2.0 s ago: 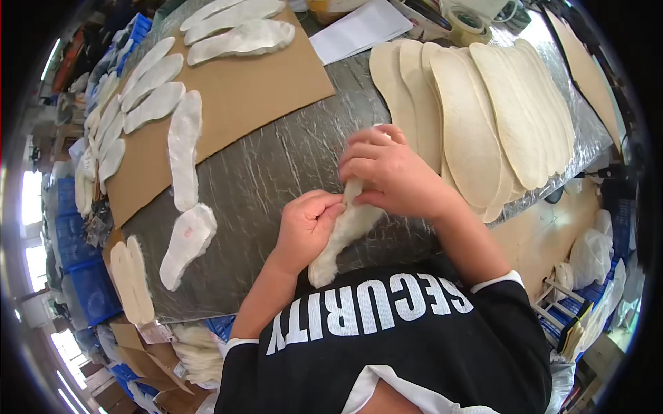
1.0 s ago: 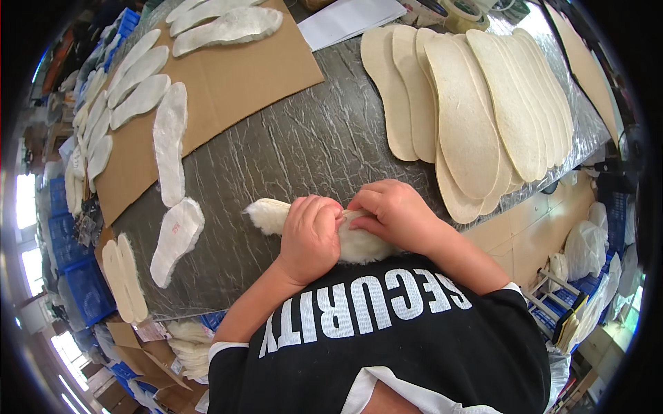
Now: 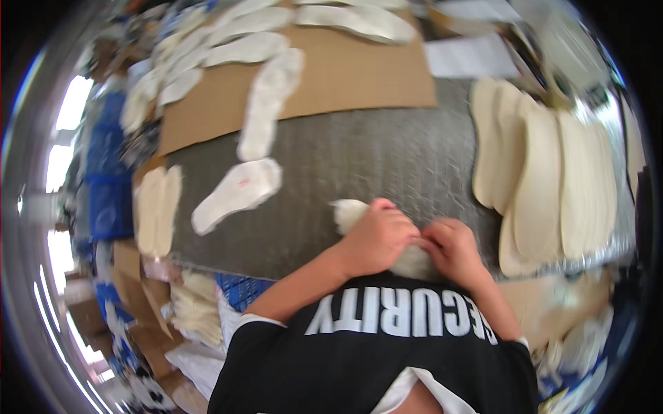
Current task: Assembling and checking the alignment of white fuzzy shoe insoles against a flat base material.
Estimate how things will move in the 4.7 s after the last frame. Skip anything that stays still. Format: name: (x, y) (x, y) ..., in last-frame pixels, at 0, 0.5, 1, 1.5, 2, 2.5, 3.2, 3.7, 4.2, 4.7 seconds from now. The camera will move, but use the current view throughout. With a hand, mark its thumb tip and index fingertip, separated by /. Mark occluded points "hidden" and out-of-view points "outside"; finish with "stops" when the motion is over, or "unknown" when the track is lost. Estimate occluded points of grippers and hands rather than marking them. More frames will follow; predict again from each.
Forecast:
fuzzy insole with beige backing: (404, 248) (329, 224) (150, 209) (157, 208) stops
white fuzzy insole with red stamp: (236, 195) (236, 195) (236, 195) (278, 194) (382, 205) (442, 198) stops
beige base insole marked 6: (539, 181) (539, 181) (539, 181) (539, 181) (539, 181) (543, 176) (420, 216) (365, 204) (376, 211) (378, 210)
left hand: (409, 246)/(410, 240) (279, 229)/(277, 219) (167, 236)/(160, 224) (266, 228)/(248, 191) (345, 203)/(341, 160) (514, 218)/(535, 200) (419, 199)/(392, 143) (329, 238)/(324, 194) (338, 241)/(336, 201) (339, 241)/(337, 202)
right hand: (420, 245)/(425, 241) (442, 218)/(443, 210) (435, 223)/(439, 219) (430, 230)/(434, 225) (482, 241)/(498, 227) (544, 235)/(547, 226) (460, 197)/(454, 188) (455, 207)/(456, 185) (431, 237)/(420, 214) (429, 237)/(419, 212)

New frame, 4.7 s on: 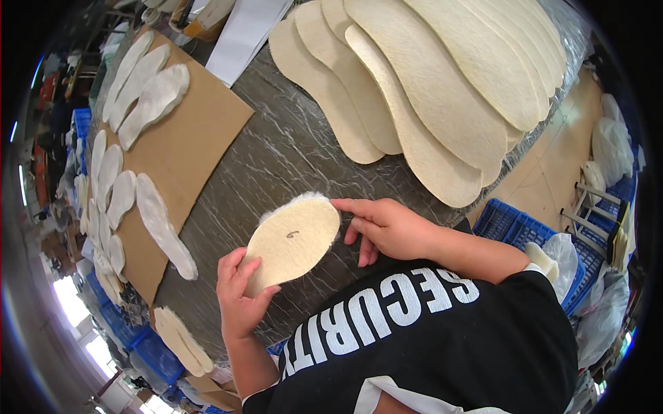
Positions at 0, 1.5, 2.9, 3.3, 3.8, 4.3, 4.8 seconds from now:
white fuzzy insole with red stamp: (300, 200) (300, 200) (265, 217) (289, 200) (298, 254) (302, 251) (300, 249)
beige base insole marked 6: (287, 245) (284, 237) (294, 252) (297, 240) (286, 224) stops
left hand: (283, 290)/(257, 262) (266, 279)/(254, 251) (301, 295)/(281, 257) (299, 287)/(277, 245) (288, 271)/(268, 239) (283, 268)/(268, 240) (275, 267)/(266, 242)
right hand: (354, 225)/(331, 205) (350, 262)/(328, 245) (357, 221)/(345, 209) (357, 204)/(349, 175) (315, 234)/(318, 231) (307, 216)/(314, 223) (313, 200)/(314, 203)

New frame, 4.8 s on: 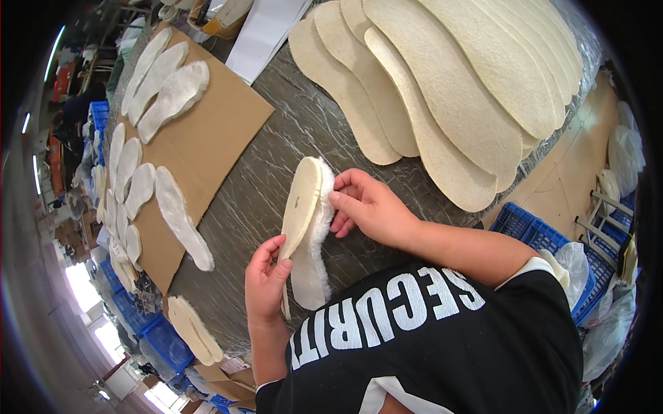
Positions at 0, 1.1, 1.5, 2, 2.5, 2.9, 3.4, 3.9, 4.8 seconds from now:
white fuzzy insole with red stamp: (316, 246) (320, 246) (322, 246) (318, 243) (321, 238) (322, 238) (321, 234) (325, 228) (334, 219)
beige base insole marked 6: (299, 217) (305, 216) (308, 219) (304, 211) (307, 210) (310, 209) (309, 202) (311, 197) (316, 196)
left hand: (290, 262)/(282, 237) (296, 263)/(291, 240) (293, 261)/(291, 240) (292, 255)/(294, 237) (283, 250)/(287, 233) (294, 250)/(296, 232) (302, 244)/(300, 225) (300, 236)/(297, 218) (315, 234)/(303, 212)
right hand: (330, 199)/(331, 201) (330, 191)/(328, 198) (335, 192)/(330, 196) (332, 191)/(333, 190) (331, 208)/(339, 212) (331, 207)/(335, 209) (333, 199)/(333, 196) (331, 208)/(332, 211) (349, 198)/(345, 184)

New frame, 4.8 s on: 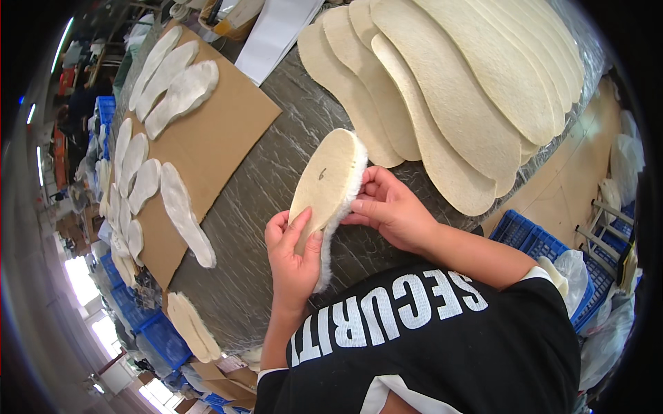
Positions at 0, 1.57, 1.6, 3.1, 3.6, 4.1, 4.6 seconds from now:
white fuzzy insole with red stamp: (337, 219) hidden hidden (275, 261) stops
beige base insole marked 6: (319, 197) (341, 213) (338, 212) (300, 233) (291, 239) (291, 239) (297, 238)
left hand: (317, 234)/(306, 212) (314, 260)/(285, 230) (306, 262)/(279, 235) (275, 262)/(280, 254) (273, 263)/(279, 258) (272, 261)/(277, 261) (275, 271)/(279, 270)
right hand: (352, 199)/(348, 185) (365, 232)/(308, 192) (365, 231)/(309, 189) (307, 257)/(256, 247) (309, 256)/(257, 244) (313, 256)/(260, 243) (317, 260)/(265, 251)

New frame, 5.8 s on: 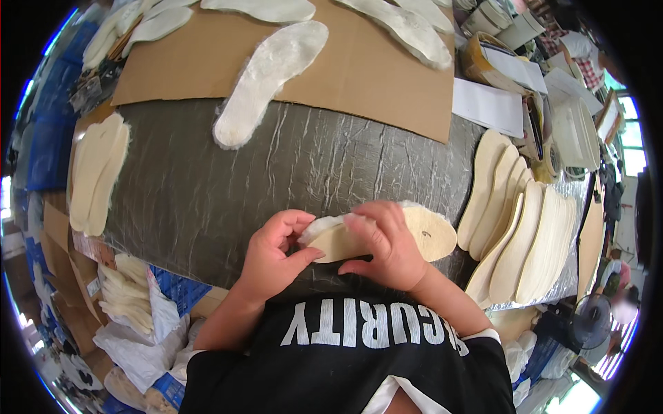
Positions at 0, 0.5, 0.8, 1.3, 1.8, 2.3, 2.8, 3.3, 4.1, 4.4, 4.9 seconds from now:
white fuzzy insole with red stamp: (326, 225) (337, 234) (340, 239) (341, 243) (339, 262) (352, 266) (365, 279) (358, 282) (333, 282) (352, 283) (356, 282)
beige base insole marked 6: (378, 236) (364, 247) (363, 250) (360, 257) (345, 245) (345, 251) (329, 250) (306, 248) (320, 273) (340, 274) (339, 267)
left hand: (320, 253)/(312, 222) (315, 258)/(309, 223) (327, 266)/(323, 243) (326, 263)/(320, 248) (298, 216)/(306, 209) (325, 270)/(320, 242) (314, 260)/(318, 254) (313, 258)/(316, 258) (316, 278)/(323, 264) (322, 282)/(317, 267) (335, 275)/(345, 269)
right hand: (346, 262)/(344, 214) (359, 247)/(366, 234) (354, 251)/(363, 241) (354, 255)/(364, 246) (378, 267)/(341, 236) (378, 288)/(337, 254) (352, 271)/(336, 259) (337, 259)/(338, 264) (356, 294)/(359, 276) (391, 293)/(391, 281) (372, 293)/(386, 283)

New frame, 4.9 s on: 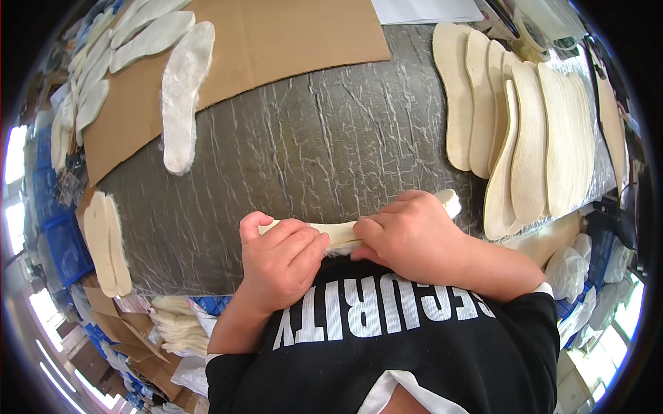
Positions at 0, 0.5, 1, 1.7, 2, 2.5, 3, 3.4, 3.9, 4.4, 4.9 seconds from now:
white fuzzy insole with red stamp: (342, 249) (355, 238) (356, 226) (353, 198) (215, 194) hidden hidden hidden hidden hidden hidden
beige base insole marked 6: (344, 232) (338, 208) (348, 206) (211, 218) (161, 224) (103, 231) stops
plain white fuzzy insole: (182, 95) (182, 95) (182, 95) (182, 95) (182, 95) (182, 95) (229, 144) (237, 197) (312, 194) (372, 195) (345, 193)
plain beige base insole: (558, 137) (558, 137) (558, 137) (558, 137) (558, 137) (558, 137) (558, 137) (558, 137) (558, 137) (558, 137) (595, 138)
left hand: (317, 249)/(322, 239) (311, 239)/(313, 223) (328, 236)/(306, 197) (349, 228)/(331, 174) (226, 237)/(184, 221) (179, 178)/(153, 169) (242, 222)/(235, 213) (202, 244)/(194, 243) (222, 235)/(223, 231) (313, 197)/(315, 188) (459, 209)/(487, 187)
right hand: (367, 255)/(378, 240) (387, 242)/(384, 200) (394, 226)/(399, 196) (399, 231)/(397, 170) (426, 211)/(428, 183) (413, 215)/(414, 206) (407, 215)/(408, 209) (283, 126)/(282, 111) (382, 152)/(378, 145) (496, 204)/(516, 189) (612, 185)/(611, 182)

